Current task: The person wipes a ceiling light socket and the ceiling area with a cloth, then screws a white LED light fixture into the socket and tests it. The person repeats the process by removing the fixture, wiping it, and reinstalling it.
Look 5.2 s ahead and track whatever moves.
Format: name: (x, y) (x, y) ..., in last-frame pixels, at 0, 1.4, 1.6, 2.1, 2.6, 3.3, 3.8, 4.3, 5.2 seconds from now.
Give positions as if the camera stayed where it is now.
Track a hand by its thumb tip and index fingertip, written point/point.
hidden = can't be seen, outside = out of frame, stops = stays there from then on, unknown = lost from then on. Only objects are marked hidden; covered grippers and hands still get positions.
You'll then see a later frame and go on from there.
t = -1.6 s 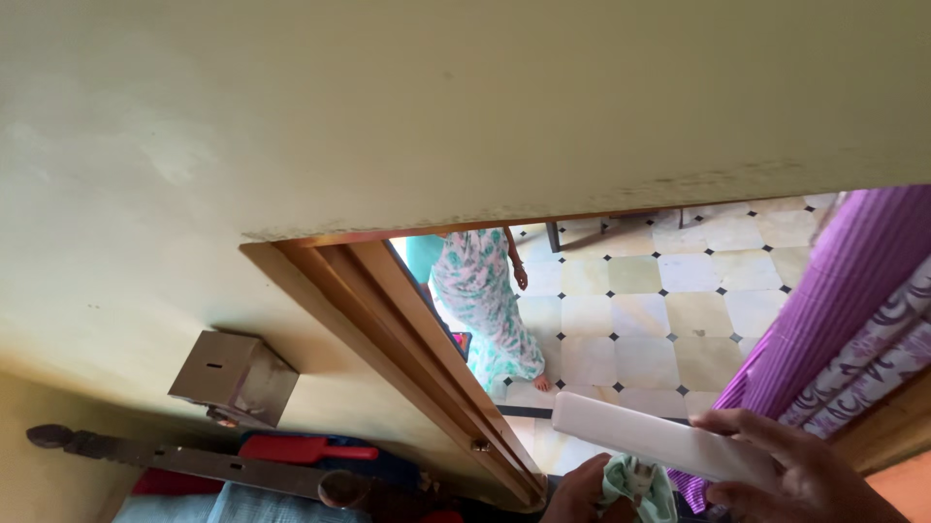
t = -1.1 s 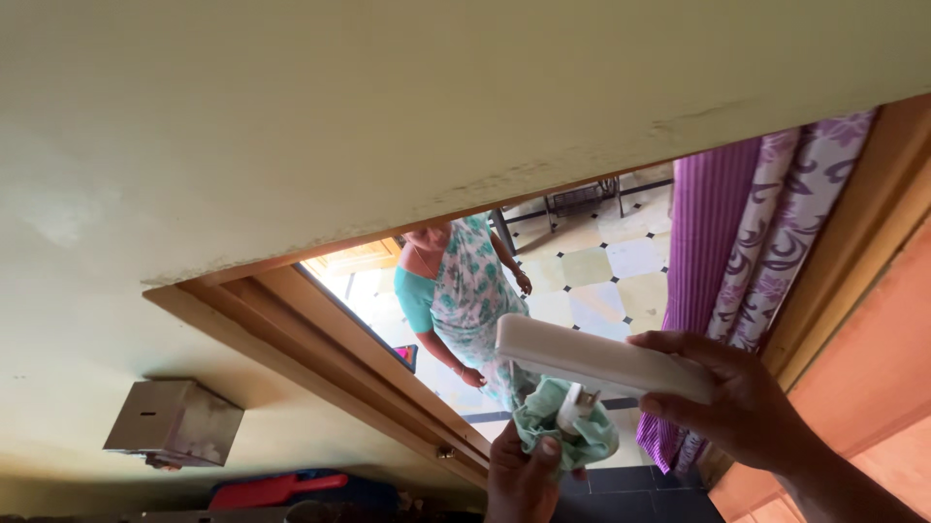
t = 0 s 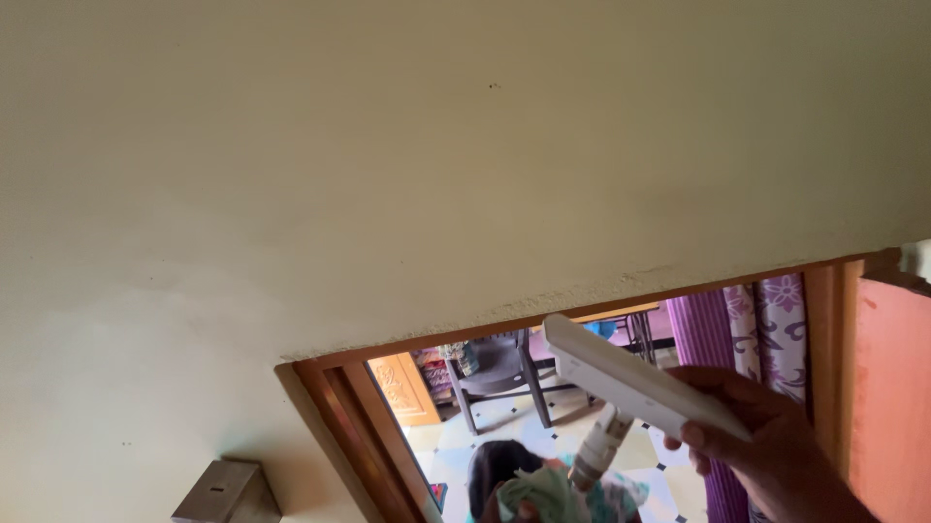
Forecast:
white LED light fixture: (644, 382) (523, 307) (547, 309) (541, 273) (477, 292) (433, 255) (389, 247) (400, 289) (458, 316)
mint green cloth: (541, 498) (482, 435) (488, 428) (507, 405) (496, 392) (474, 329) (490, 372) (606, 447) (523, 374)
left hand: (552, 502)/(549, 497) (478, 370)/(490, 340) (495, 379)/(501, 343) (496, 333)/(510, 295) (458, 308)/(473, 283) (430, 267)/(447, 252) (392, 262)/(411, 264) (385, 294)/(398, 279) (445, 293)/(431, 240)
right hand: (684, 424)/(674, 376) (550, 364)/(556, 299) (579, 359)/(586, 296) (583, 306)/(575, 248) (512, 301)/(498, 244) (474, 343)/(465, 286) (513, 341)/(513, 330) (621, 408)/(610, 416) (489, 261)/(474, 270)

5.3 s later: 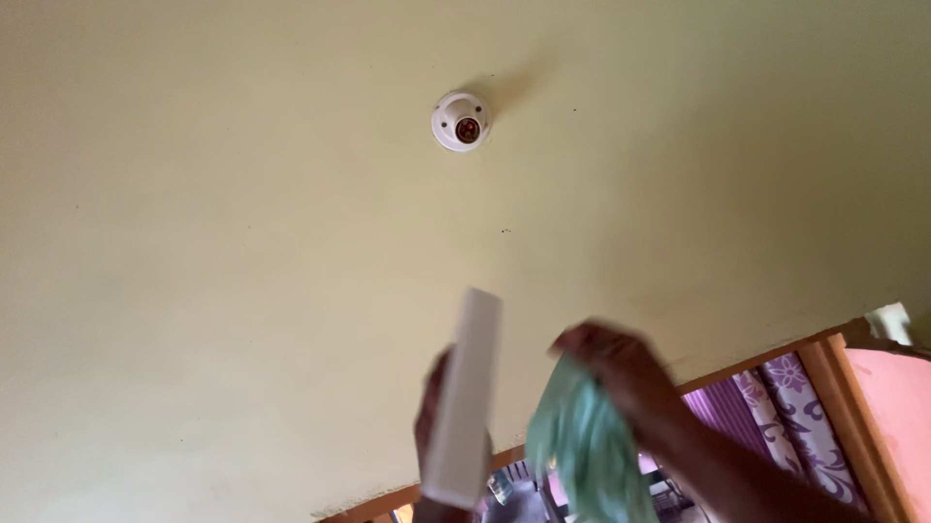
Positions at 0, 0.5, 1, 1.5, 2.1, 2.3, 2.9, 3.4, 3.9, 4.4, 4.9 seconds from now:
white LED light fixture: (464, 397) (397, 336) (395, 306) (404, 322) (406, 320) (407, 321) (409, 321) (405, 322) (412, 320) stops
mint green cloth: (586, 443) (625, 158) (577, 174) (610, 332) (516, 173) (510, 126) (471, 154) (479, 131) (477, 110) (449, 118) (407, 128)
left hand: (468, 379)/(454, 345) (421, 330)/(431, 327) (417, 303)/(423, 301) (424, 313)/(430, 300) (427, 313)/(436, 301) stops
right hand: (572, 332)/(564, 341) (574, 233)/(573, 178) (540, 205)/(531, 198) (613, 282)/(587, 291) (523, 151)/(540, 127) (512, 102)/(510, 88) (484, 138)/(483, 112) (503, 126)/(489, 116) (491, 97)/(478, 88) (449, 88)/(440, 83) (436, 121)/(429, 99)

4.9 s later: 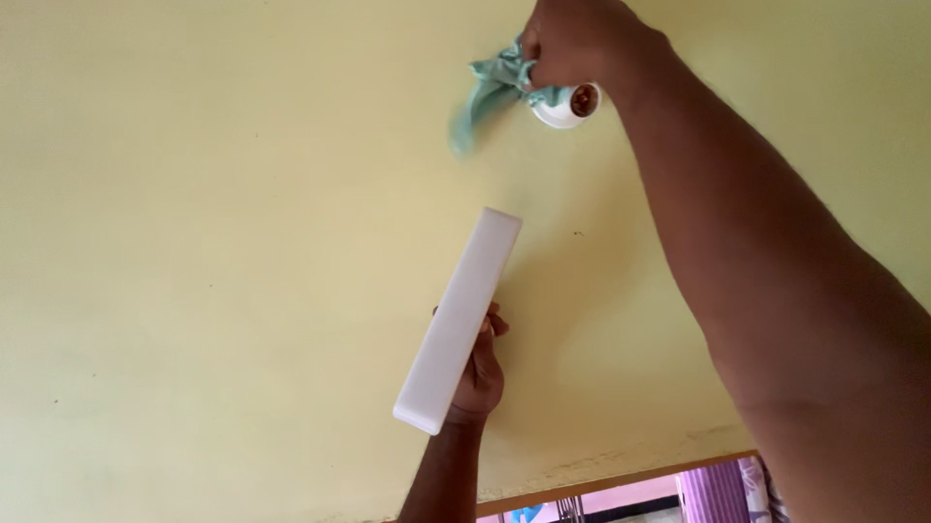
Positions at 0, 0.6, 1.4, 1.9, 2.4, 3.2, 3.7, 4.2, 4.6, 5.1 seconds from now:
white LED light fixture: (458, 320) (450, 318) (475, 401) (505, 398) (540, 360) (622, 274) (658, 217) (664, 286) (631, 314) (628, 322)
mint green cloth: (496, 90) (543, 80) (490, 381) (522, 440) (532, 469) (667, 310) (678, 302) (697, 299) (716, 301) (695, 266)
left hand: (479, 320)/(488, 308) (477, 310)/(488, 300) (500, 403)/(517, 383) (528, 448)/(549, 470) (567, 482)/(580, 502) (575, 295)/(598, 229) (662, 313)/(631, 287) (642, 352)/(608, 307) (592, 362)/(565, 333) (586, 372)/(570, 322)
right hand: (534, 93)/(534, 66) (591, 64)/(572, 46) (551, 367)/(523, 349) (549, 427)/(542, 421) (561, 471)/(556, 416) (644, 289)/(616, 253) (663, 271)/(666, 230) (696, 231)/(685, 214) (691, 283)/(692, 226) (690, 322)/(671, 290)

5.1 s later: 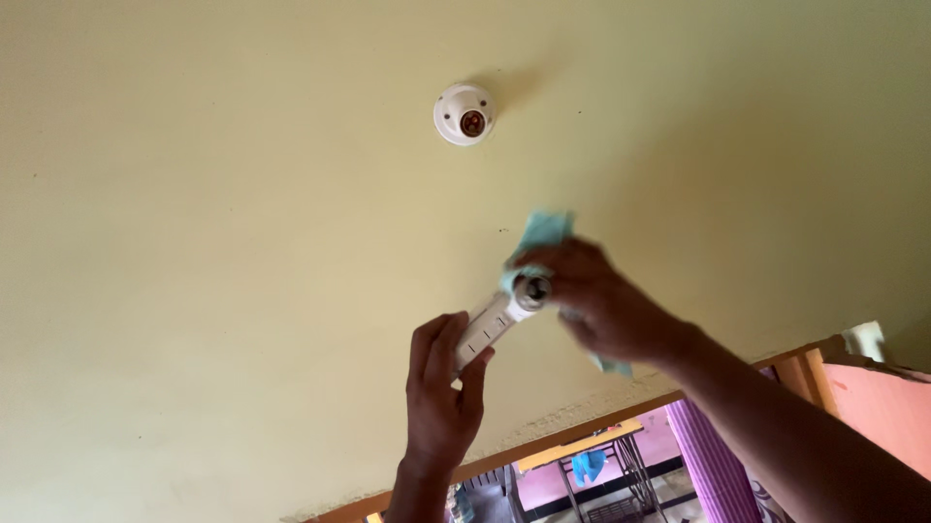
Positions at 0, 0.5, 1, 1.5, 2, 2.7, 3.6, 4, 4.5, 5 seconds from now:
white LED light fixture: (508, 307) (511, 315) (500, 311) (502, 324) (507, 342) (512, 348) (536, 383) (535, 391) (464, 343) (436, 349)
mint green cloth: (550, 254) (559, 274) (540, 283) (541, 303) (547, 322) (609, 331) (598, 348) (592, 361) (600, 242) (509, 152)
left hand: (481, 350)/(462, 316) (484, 361)/(465, 327) (459, 341)/(458, 333) (470, 346)/(479, 343) (477, 368)/(480, 361) (464, 378)/(490, 376) (486, 419)/(483, 398) (487, 423)/(484, 404) (426, 382)/(449, 373) (391, 391)/(414, 381)
right hand: (560, 296)/(527, 279) (538, 325)/(534, 300) (538, 317)/(520, 294) (523, 349)/(511, 316) (529, 360)/(519, 321) (597, 265)/(581, 242) (580, 301)/(577, 295) (581, 315)/(572, 299) (595, 205)/(586, 187) (482, 161)/(489, 118)

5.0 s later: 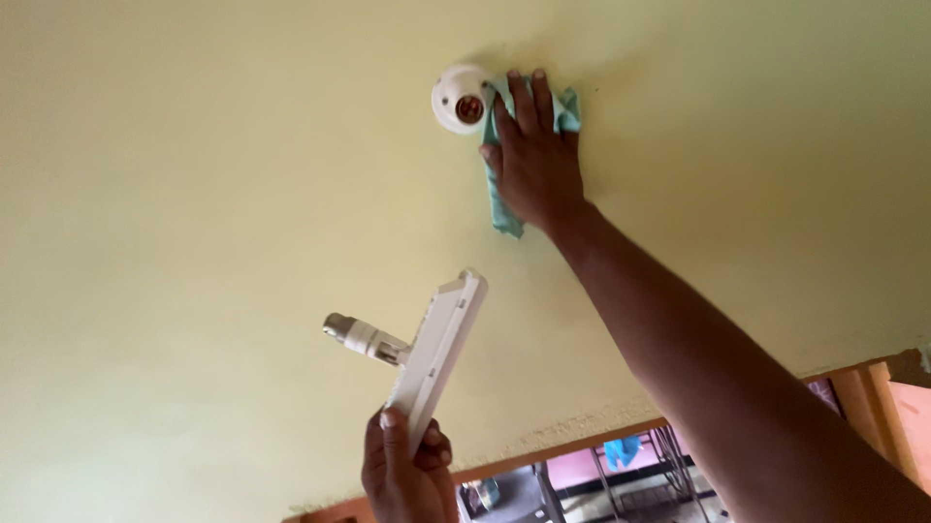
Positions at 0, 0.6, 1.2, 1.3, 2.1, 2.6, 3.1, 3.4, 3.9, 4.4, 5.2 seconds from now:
white LED light fixture: (432, 363) (451, 414) (445, 442) (440, 454) (439, 458) (518, 411) (581, 362) (589, 193) (504, 93) (511, 104) (474, 121)
mint green cloth: (516, 145) (529, 136) (437, 82) (444, 82) (515, 183) (587, 493) (616, 471) (635, 319) (580, 207) (576, 200) (550, 198)
left hand: (382, 408)/(408, 396) (401, 451)/(427, 440) (391, 477)/(413, 469) (389, 479)/(411, 471) (391, 503)/(414, 481) (459, 460)/(481, 439) (515, 430)/(515, 395) (467, 354)/(455, 332) (450, 343)/(432, 316) (443, 351)/(425, 322) (439, 352)/(420, 323)
right hand: (487, 155)/(493, 108) (521, 113)/(509, 102) (444, 80)/(420, 84) (437, 77)/(416, 83) (543, 159)/(532, 152) (546, 449)/(543, 391) (570, 401)/(577, 350) (585, 249)/(602, 193) (524, 148)/(519, 78) (527, 142)/(515, 80) (504, 149)/(476, 90)

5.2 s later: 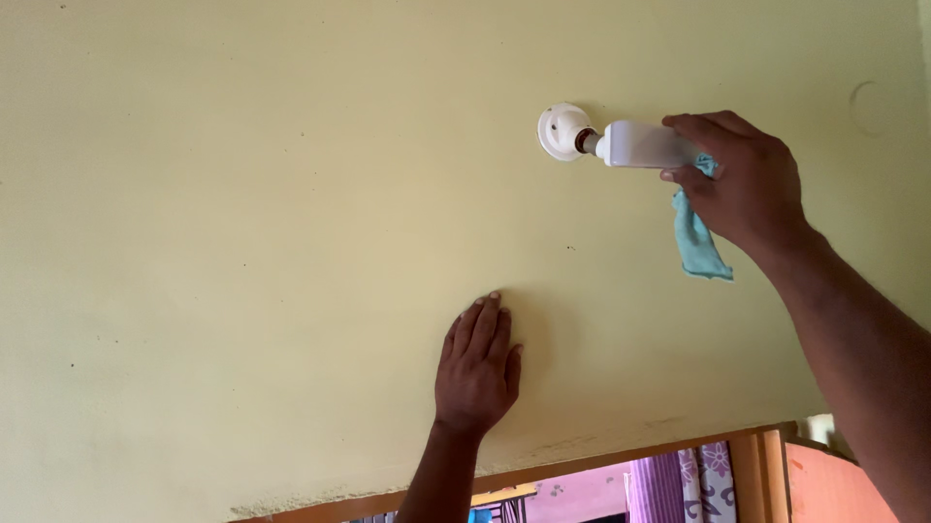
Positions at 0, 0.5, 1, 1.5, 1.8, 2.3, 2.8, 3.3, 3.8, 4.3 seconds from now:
white LED light fixture: (652, 145) (638, 127) (615, 132) (612, 135) (610, 137) (623, 120) (628, 125) (628, 123) (642, 123) (641, 123)
mint green cloth: (698, 225) (689, 220) (666, 230) (658, 230) (652, 237) (657, 220) (663, 229) (658, 233) (684, 241) (678, 239)
left hand: (516, 344)/(503, 311) (515, 343)/(502, 309) (515, 343)/(502, 310) (517, 344)/(502, 311) (518, 343)/(502, 310) (514, 342)/(501, 310) (515, 342)/(501, 310) (518, 343)/(506, 307) (527, 341)/(515, 307) (532, 341)/(522, 307)
right hand: (666, 176)/(672, 122) (653, 169)/(659, 109) (636, 175)/(643, 121) (633, 178)/(640, 126) (627, 179)/(639, 132) (621, 169)/(648, 140) (630, 172)/(654, 137) (630, 174)/(658, 139) (648, 185)/(676, 141) (649, 179)/(680, 146)

